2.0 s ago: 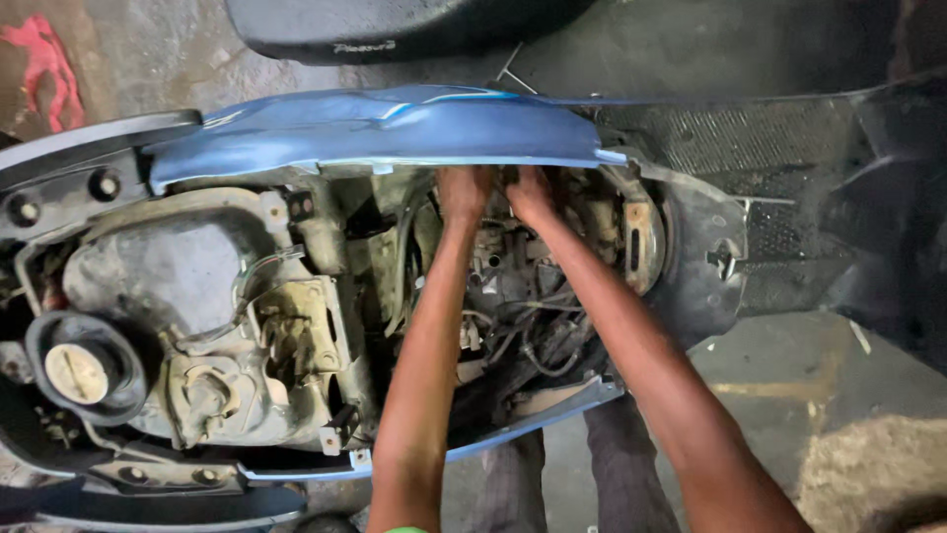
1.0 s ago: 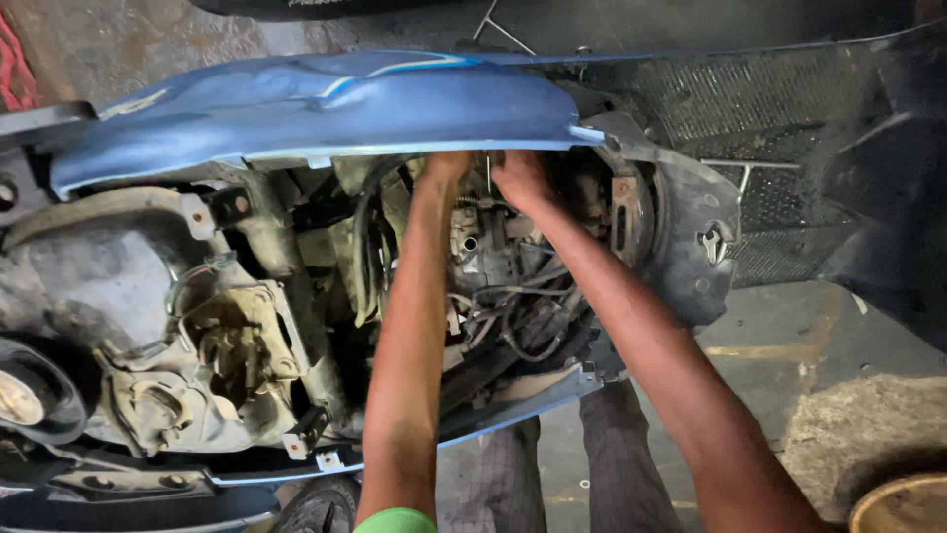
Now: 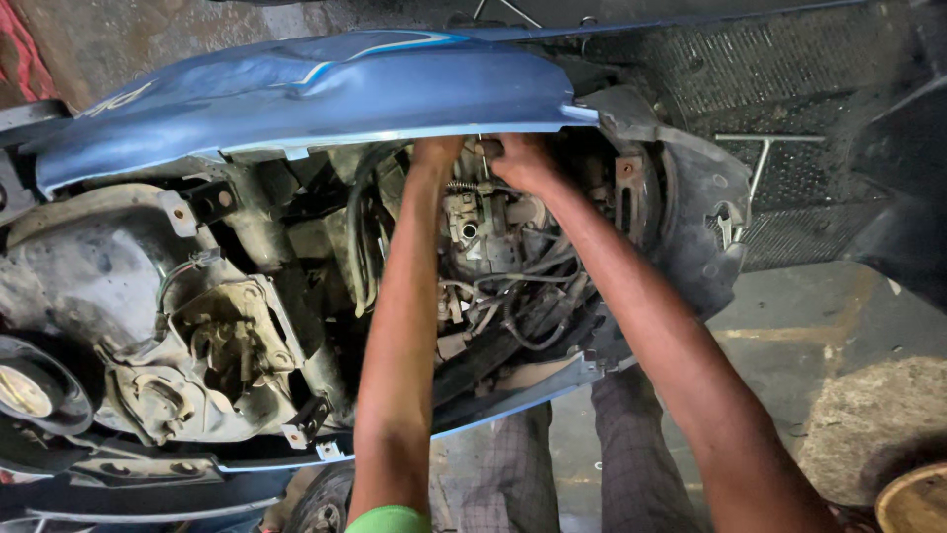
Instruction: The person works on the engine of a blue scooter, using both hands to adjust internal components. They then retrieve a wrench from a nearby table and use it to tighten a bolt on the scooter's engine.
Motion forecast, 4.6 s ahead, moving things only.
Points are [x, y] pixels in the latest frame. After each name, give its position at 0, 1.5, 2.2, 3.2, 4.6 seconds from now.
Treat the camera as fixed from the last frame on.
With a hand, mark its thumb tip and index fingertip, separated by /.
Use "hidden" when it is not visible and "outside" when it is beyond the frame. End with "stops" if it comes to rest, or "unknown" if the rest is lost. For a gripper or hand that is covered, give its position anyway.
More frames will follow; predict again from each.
small red-handled screwdriver: [484, 161] [482, 155] [486, 160] hidden [750, 330]
left hand: [472, 71]/[467, 62] [475, 78]/[472, 68] [484, 86]/[472, 74] [453, 108]/[438, 97] [532, 358]/[490, 345]
right hand: [481, 150]/[477, 94] [474, 163]/[476, 136] [489, 176]/[488, 129] [512, 187]/[513, 179] [770, 347]/[763, 340]

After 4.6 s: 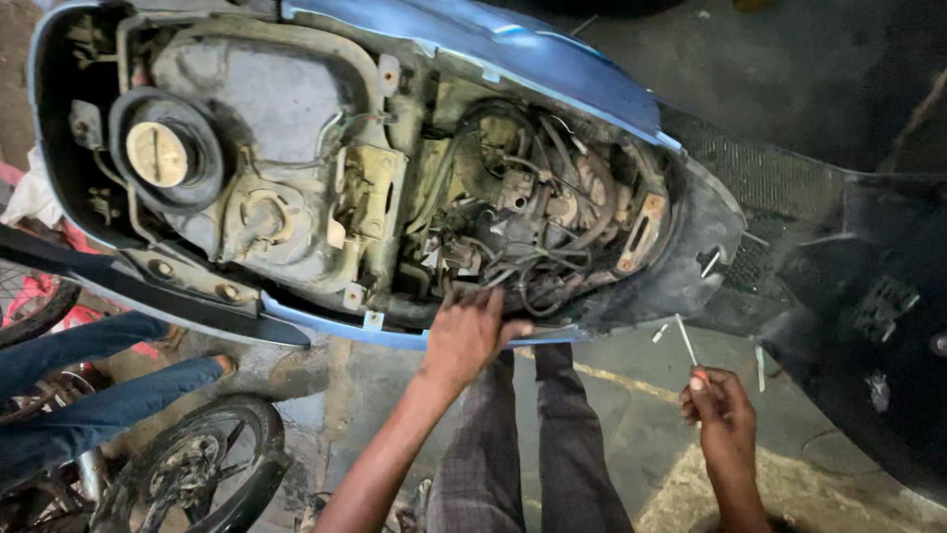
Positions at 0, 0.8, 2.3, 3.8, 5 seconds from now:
small red-handled screwdriver: [691, 357] [662, 378] [767, 277] stops
left hand: [534, 324]/[500, 304] [532, 351]/[501, 339] [527, 353]/[498, 334] [521, 348]/[493, 336] [517, 354]/[489, 338]
right hand: [696, 377]/[692, 373] [665, 376]/[665, 387] [729, 310]/[758, 304] [652, 302]/[712, 273] [659, 311]/[704, 271]

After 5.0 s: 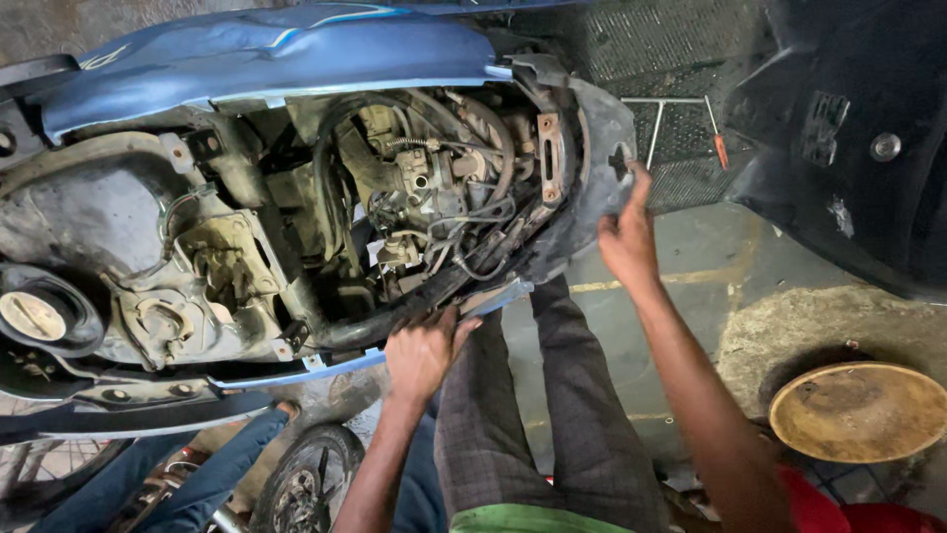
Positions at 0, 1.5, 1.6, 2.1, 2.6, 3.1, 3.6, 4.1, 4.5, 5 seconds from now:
left hand: [481, 320]/[451, 316] [476, 334]/[470, 311] [499, 329]/[492, 310] [834, 406]/[823, 408] [802, 452]/[804, 388] outside/[869, 468] [741, 351]/[766, 263] [922, 331]/outside outside outside
right hand: [608, 218]/[634, 159] [637, 420]/[646, 404] [658, 434]/[659, 416] [773, 472]/[768, 441] [749, 466]/[755, 449] [851, 489]/[848, 478] [809, 432]/[788, 423] [863, 477]/[847, 461] [861, 487]/[847, 478] outside

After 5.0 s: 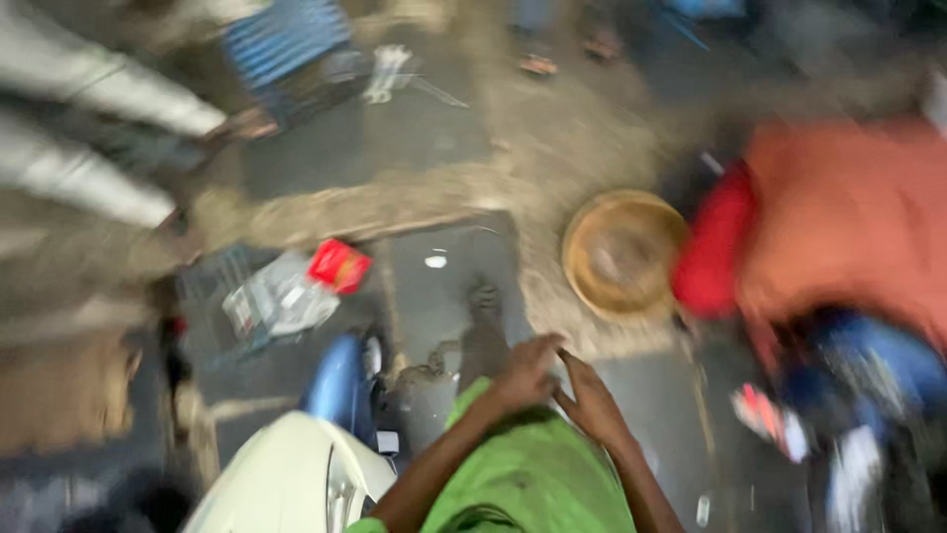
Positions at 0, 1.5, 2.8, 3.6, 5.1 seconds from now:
left hand: [555, 379]/[558, 337] outside outside outside outside
right hand: [551, 393]/[555, 355] outside outside outside outside

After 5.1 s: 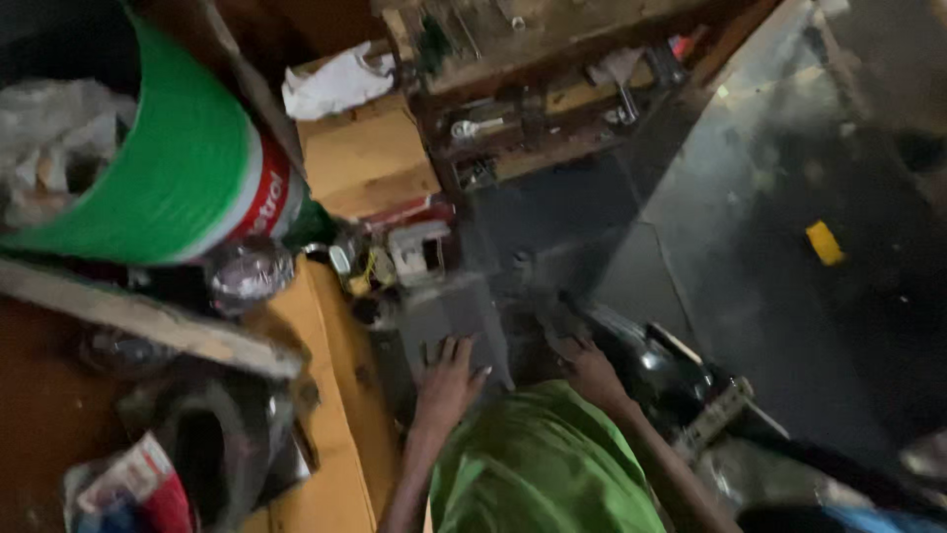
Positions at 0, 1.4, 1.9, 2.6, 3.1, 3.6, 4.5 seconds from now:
silver ring wrench: hidden outside outside [430, 5] [449, 290] [630, 439] outside
left hand: [487, 368]/[467, 340] [488, 80]/[470, 42] [537, 78]/[510, 55] [453, 15]/[435, 16] [484, 267]/[466, 273] [651, 468]/[626, 440] outside
right hand: [566, 364]/[561, 351] outside outside outside/[475, 19] [504, 239]/[489, 253] [610, 377]/[600, 371] outside

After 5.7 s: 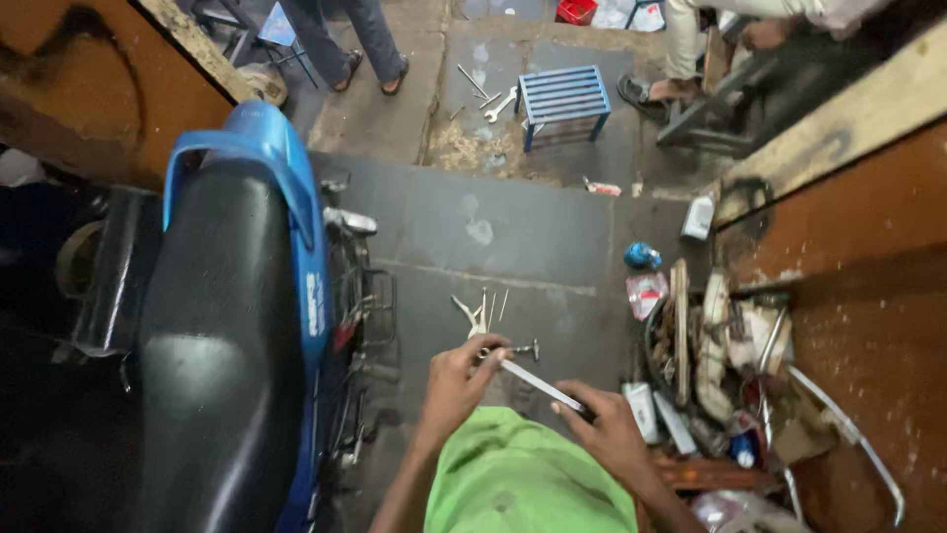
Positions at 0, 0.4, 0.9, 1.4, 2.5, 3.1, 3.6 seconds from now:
silver ring wrench: [539, 383] [499, 233] [482, 89] outside outside outside outside
left hand: [503, 350]/[504, 340] [473, 187]/[473, 182] [452, 41]/[455, 53] outside outside outside outside
right hand: [554, 405]/[556, 387] [513, 240]/[513, 232] [504, 74]/[503, 80] outside outside outside outside

